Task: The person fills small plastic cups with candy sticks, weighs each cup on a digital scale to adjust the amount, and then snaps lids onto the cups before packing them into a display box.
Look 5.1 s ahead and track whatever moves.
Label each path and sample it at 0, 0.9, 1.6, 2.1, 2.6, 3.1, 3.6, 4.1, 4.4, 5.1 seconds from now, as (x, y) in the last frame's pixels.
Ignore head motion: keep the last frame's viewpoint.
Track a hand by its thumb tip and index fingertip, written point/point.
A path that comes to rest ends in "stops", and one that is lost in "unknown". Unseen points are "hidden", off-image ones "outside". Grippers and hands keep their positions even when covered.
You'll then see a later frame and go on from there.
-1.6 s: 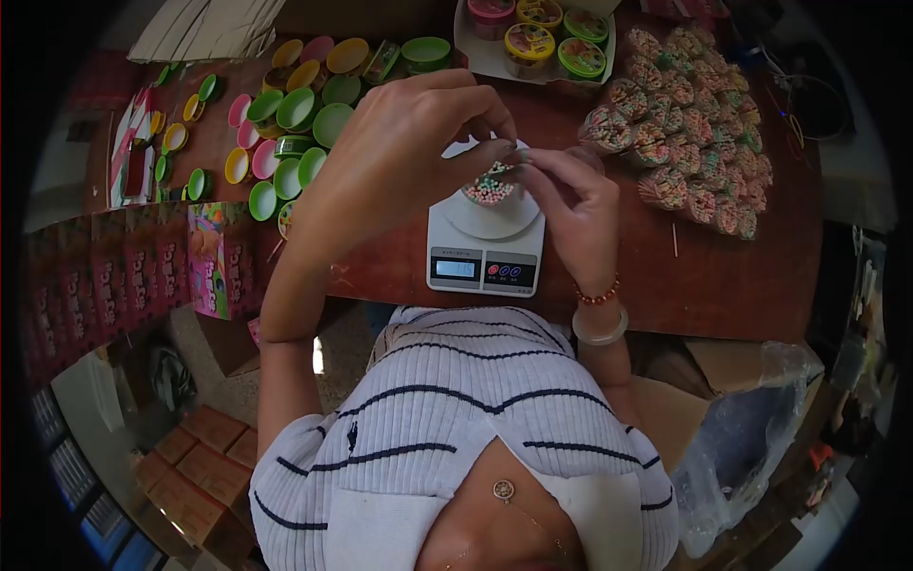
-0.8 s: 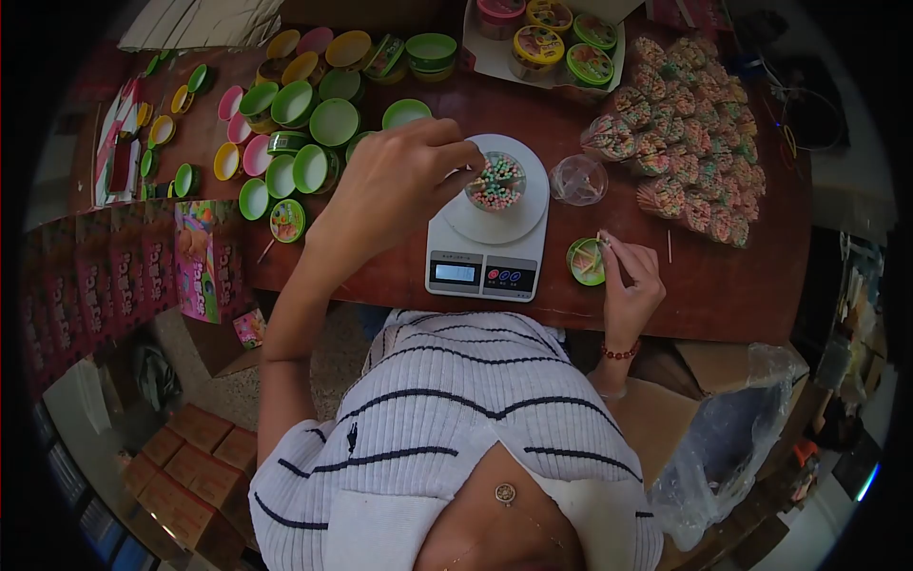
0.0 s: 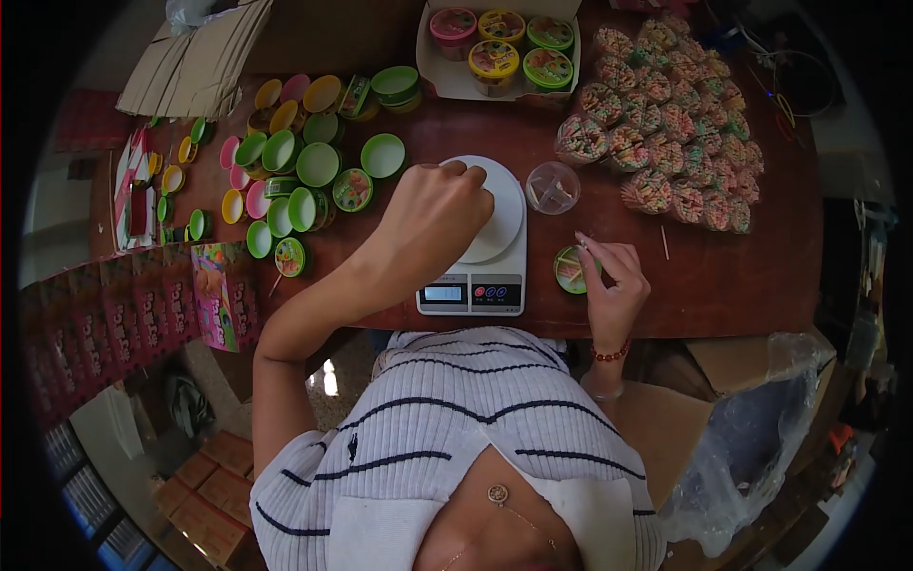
clear cup of candy sticks: (468, 205) (468, 205) (468, 205) (464, 217) (481, 208) (471, 208) (474, 208) (523, 200) hidden hidden
pink lid: (258, 198) (258, 198) (237, 201) (325, 221) (414, 193) (410, 200) (425, 198) (492, 194) (502, 300) (465, 145)
left hand: (458, 219)/(462, 212) (247, 225)/(231, 205) (229, 204)/(220, 203) (284, 213)/(310, 185) (420, 208)/(424, 149) (415, 202)/(416, 160) (448, 202)/(431, 157) (528, 210)/(501, 141) (506, 309)/(525, 257) (471, 36)/(430, 13)
right hand: (581, 252)/(584, 232) (595, 259)/(592, 242) (576, 243)/(583, 218) (446, 245)/(458, 180) (444, 237)/(476, 178) (442, 238)/(469, 182) (479, 221)/(486, 160) (544, 171)/(504, 164) (474, 242)/(467, 266) (539, 41)/(559, 27)

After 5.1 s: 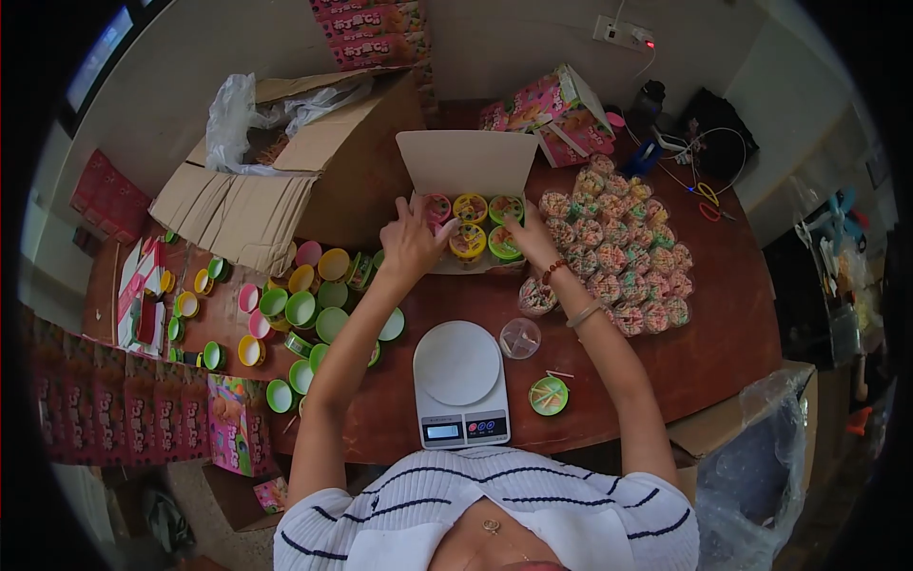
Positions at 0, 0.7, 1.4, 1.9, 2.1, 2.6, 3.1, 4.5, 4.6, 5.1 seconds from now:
pink lid: (453, 317) (426, 238) (426, 238) (426, 238) (426, 238) (426, 238) hidden hidden hidden hidden
left hand: (450, 224)/(419, 203) (411, 208)/(408, 196) (389, 236)/(405, 219) (409, 252)/(402, 235) (387, 217)/(387, 200) (410, 224)/(411, 199) (400, 241)/(414, 216) (430, 254)/(443, 212) stops
right hand: (498, 218)/(512, 200) (503, 208)/(506, 194) (518, 253)/(517, 222) (524, 244)/(523, 216) (535, 210)/(530, 198) (512, 220)/(513, 196) (522, 228)/(507, 213) (489, 257)/(471, 215) (489, 261)/(474, 220) (488, 261)/(490, 196)

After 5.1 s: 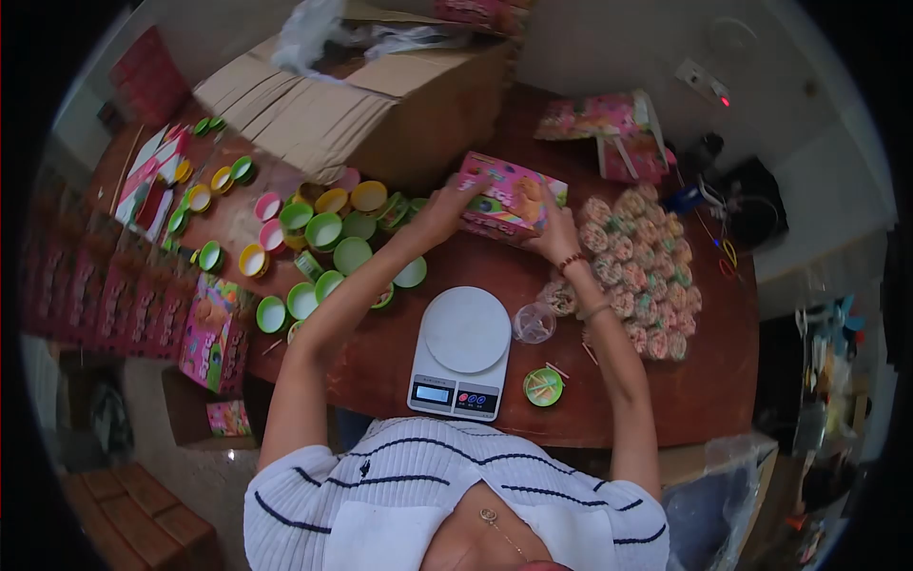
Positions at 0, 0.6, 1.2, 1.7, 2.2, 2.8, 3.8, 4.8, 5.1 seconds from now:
pink display box: (508, 200) (258, 306) (202, 338) (204, 345) stops
clear cup of candy sticks: (595, 213) hidden hidden (571, 202) (462, 328) stops
pink lid: (271, 234) (271, 234) (271, 234) (271, 234) (271, 234) (370, 337) hidden (380, 334) (380, 334)
few yellow candy sticks: hidden hidden hidden (540, 385) (540, 385) (540, 385) (541, 385) (494, 316) (486, 323)
left hand: (469, 222)/(495, 181) (247, 390)/(204, 359) (206, 339)/(179, 318) (310, 288)/(308, 260) (279, 243)/(262, 218) (375, 358)/(369, 313) (457, 347)/(473, 331) (468, 327)/(480, 304) (462, 324)/(470, 307)
right hand: (521, 242)/(544, 182) (295, 324)/(248, 276) (532, 198)/(556, 163) (569, 208)/(585, 180) (484, 339)/(490, 272) (537, 328)/(537, 297) (549, 391)/(547, 378) (486, 324)/(482, 315) (482, 327)/(479, 318)

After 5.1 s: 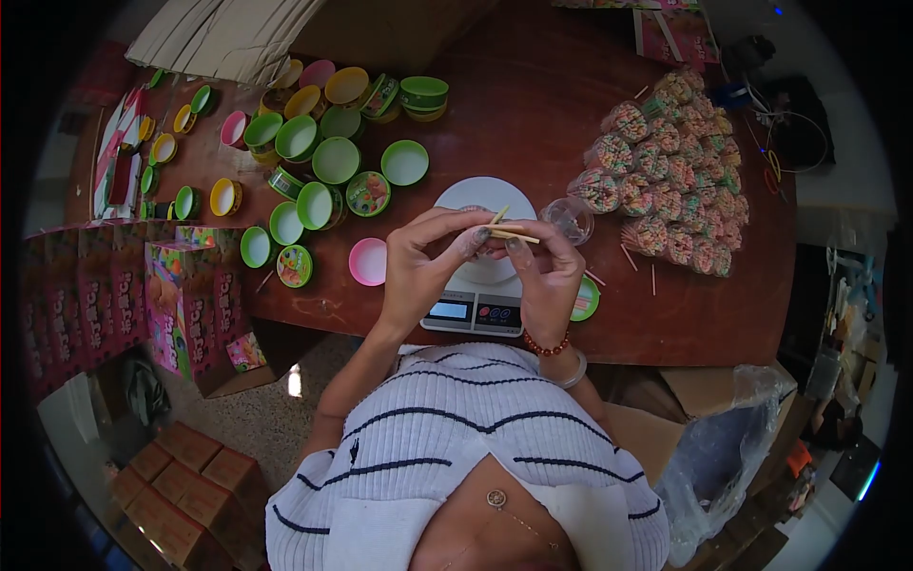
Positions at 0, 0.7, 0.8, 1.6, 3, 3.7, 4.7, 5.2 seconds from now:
clear cup of candy sticks: (489, 253) (489, 253) (489, 253) (493, 257) (478, 226) stops
few yellow candy sticks: (509, 233) (481, 232) (481, 232) hidden hidden hidden hidden hidden
left hand: (477, 234)/(486, 212) (464, 217)/(467, 200) (466, 217)/(469, 201) (465, 259)/(491, 231) (572, 276)/(605, 266) (385, 231)/(392, 194) (358, 283)/(360, 253) (361, 281)/(363, 255)
right hand: (504, 239)/(499, 227) (509, 236)/(500, 226) (518, 232)/(509, 222) (460, 271)/(486, 211) (571, 278)/(571, 267) (590, 297)/(606, 270) (676, 26)/outside (670, 16)/outside

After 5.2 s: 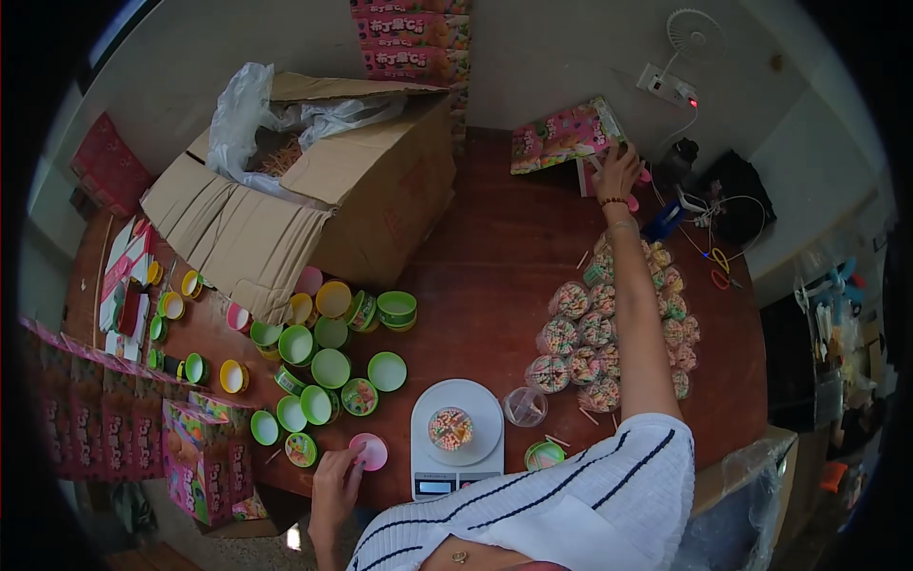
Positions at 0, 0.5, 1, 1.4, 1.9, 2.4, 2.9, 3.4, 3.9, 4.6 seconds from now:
clear cup of candy sticks: (451, 428) (451, 428) (451, 428) (451, 428) (451, 428) (437, 435) (468, 432) (497, 448) (513, 441) hidden
pink lid: (368, 453) (368, 453) (368, 453) (368, 453) (368, 453) (386, 448) (420, 438) (469, 449) (491, 436) (528, 503)
pink display box: (568, 136) (593, 108) (577, 129) (529, 145) (487, 279) stops
left hand: (360, 467)/(361, 448) (362, 466)/(363, 449) (366, 470)/(369, 456) (362, 478)/(361, 459) (382, 477)/(358, 436) (392, 472)/(375, 422) (423, 464)/(420, 405) (484, 465)/(467, 411) (510, 452)/(499, 403) (532, 506)/(545, 475)
right hand: (599, 168)/(613, 135) (602, 128)/(613, 104) (617, 127)/(616, 97) (585, 144)/(588, 142) (482, 390)/(494, 320) (429, 460)/(433, 411) (456, 455)/(470, 408) (509, 442)/(469, 443) (534, 430)/(488, 422) (515, 470)/(492, 459)

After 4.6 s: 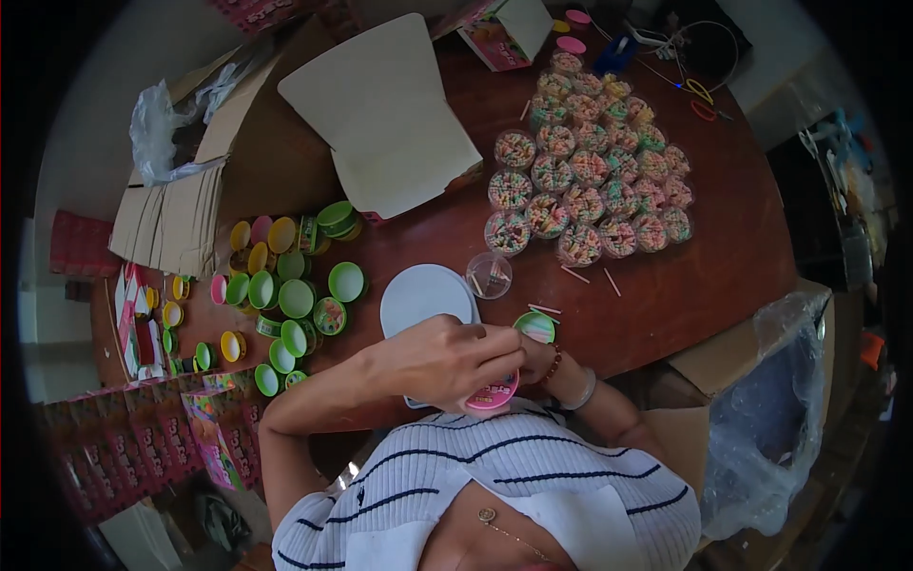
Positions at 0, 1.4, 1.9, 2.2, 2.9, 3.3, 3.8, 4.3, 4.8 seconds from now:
pink lid: (492, 388) (455, 129) stops
clear cup of candy sticks: (616, 238) (425, 317) (406, 316) (406, 316) (406, 316) (406, 316) (406, 316) (406, 316) (397, 327)
yellow lid with label: hidden hidden (270, 261) (353, 360) (341, 360) stops
pink candy stick: hidden hidden hidden (531, 312) (545, 310) (563, 297) (417, 311) hidden hidden
left hand: (498, 391)/(497, 350) (305, 241)/(297, 213) (260, 278)/(254, 267) (341, 365)/(338, 344) (521, 348)/(531, 336) (537, 339)/(536, 335) (367, 323)/(363, 305) (386, 330)/(374, 292) (364, 356)/(337, 313)
right hand: (476, 351)/(450, 343) (422, 341)/(429, 289) (524, 300)/(546, 262) (548, 293)/(559, 269) (557, 318)/(557, 305) (572, 303)/(575, 299) (434, 306)/(430, 298) (404, 332)/(394, 282) (393, 355)/(399, 287)

